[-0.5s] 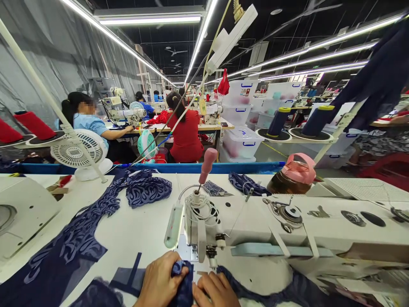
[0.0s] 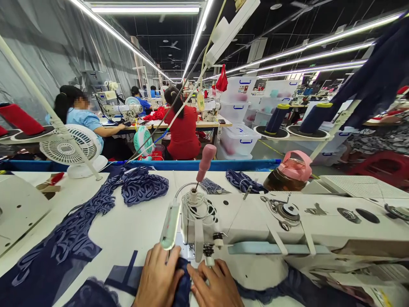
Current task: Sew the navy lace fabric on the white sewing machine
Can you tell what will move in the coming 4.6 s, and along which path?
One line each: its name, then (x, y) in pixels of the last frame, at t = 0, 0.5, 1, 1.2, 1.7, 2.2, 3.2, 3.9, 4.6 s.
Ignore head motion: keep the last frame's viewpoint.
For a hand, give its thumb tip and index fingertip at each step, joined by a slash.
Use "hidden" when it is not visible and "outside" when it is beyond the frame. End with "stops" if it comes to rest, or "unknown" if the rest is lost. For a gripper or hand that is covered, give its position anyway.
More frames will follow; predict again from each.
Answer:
navy lace fabric piece: (179, 283) (173, 270) (173, 268) (173, 269) (174, 269) (174, 268) (169, 264) (169, 264) (172, 259)
left hand: (176, 267)/(181, 255) (182, 274)/(194, 261) (183, 270)/(193, 256) (182, 270)/(193, 257) (183, 271)/(193, 256) (183, 271)/(194, 256) (180, 274)/(187, 275) (187, 281)/(194, 269) (182, 261)/(191, 259)
right hand: (193, 279)/(189, 266) (204, 263)/(196, 258) (210, 263)/(205, 272) (209, 263)/(205, 273) (215, 257)/(205, 242) (216, 257)/(206, 252) outside/(192, 297) (201, 306)/(195, 291) outside/(190, 277)

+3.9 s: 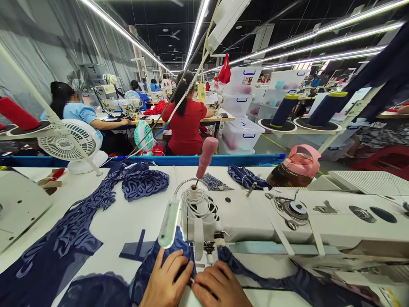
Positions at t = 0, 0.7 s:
left hand: (188, 277)/(194, 265) (183, 257)/(192, 255)
right hand: (201, 304)/(195, 287) outside/(190, 273)

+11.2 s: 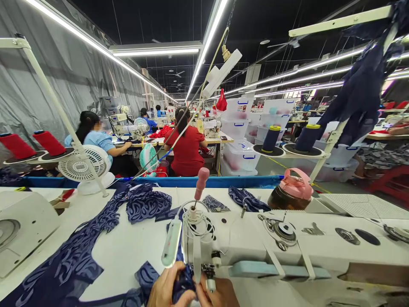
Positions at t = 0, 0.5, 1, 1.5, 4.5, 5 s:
navy lace fabric piece: (181, 280) (178, 281) (174, 276) (173, 277) (163, 261) (165, 263)
left hand: (188, 288)/(183, 267) (187, 281)/(188, 278) (182, 277)/(186, 278) (182, 284)/(187, 286) (183, 273)/(188, 276) (180, 276)/(187, 279)
right hand: (201, 278)/(196, 283) (198, 279)/(192, 283) (201, 296)/(198, 283) (196, 299)/(194, 286) unknown

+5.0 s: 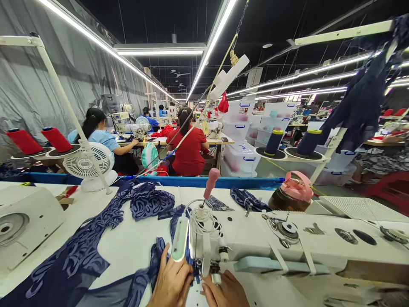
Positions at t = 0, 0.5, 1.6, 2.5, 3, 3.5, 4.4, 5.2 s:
navy lace fabric piece: (169, 260) (169, 257) (166, 265) (166, 263) (166, 262) (161, 266) (155, 265) (155, 267)
left hand: (184, 272)/(191, 275) (189, 271)/(187, 274) (188, 270)/(191, 272) (192, 279)/(196, 280) (189, 274)/(195, 278) (188, 274)/(195, 281) (191, 270)/(195, 280) (190, 274)/(194, 281)

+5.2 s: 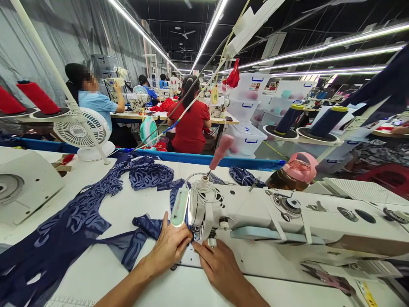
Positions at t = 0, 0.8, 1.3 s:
navy lace fabric piece: (155, 229) (163, 225) (161, 222)
right hand: (206, 250)/(193, 243) (202, 247)/(190, 239) (208, 246)/(200, 247)

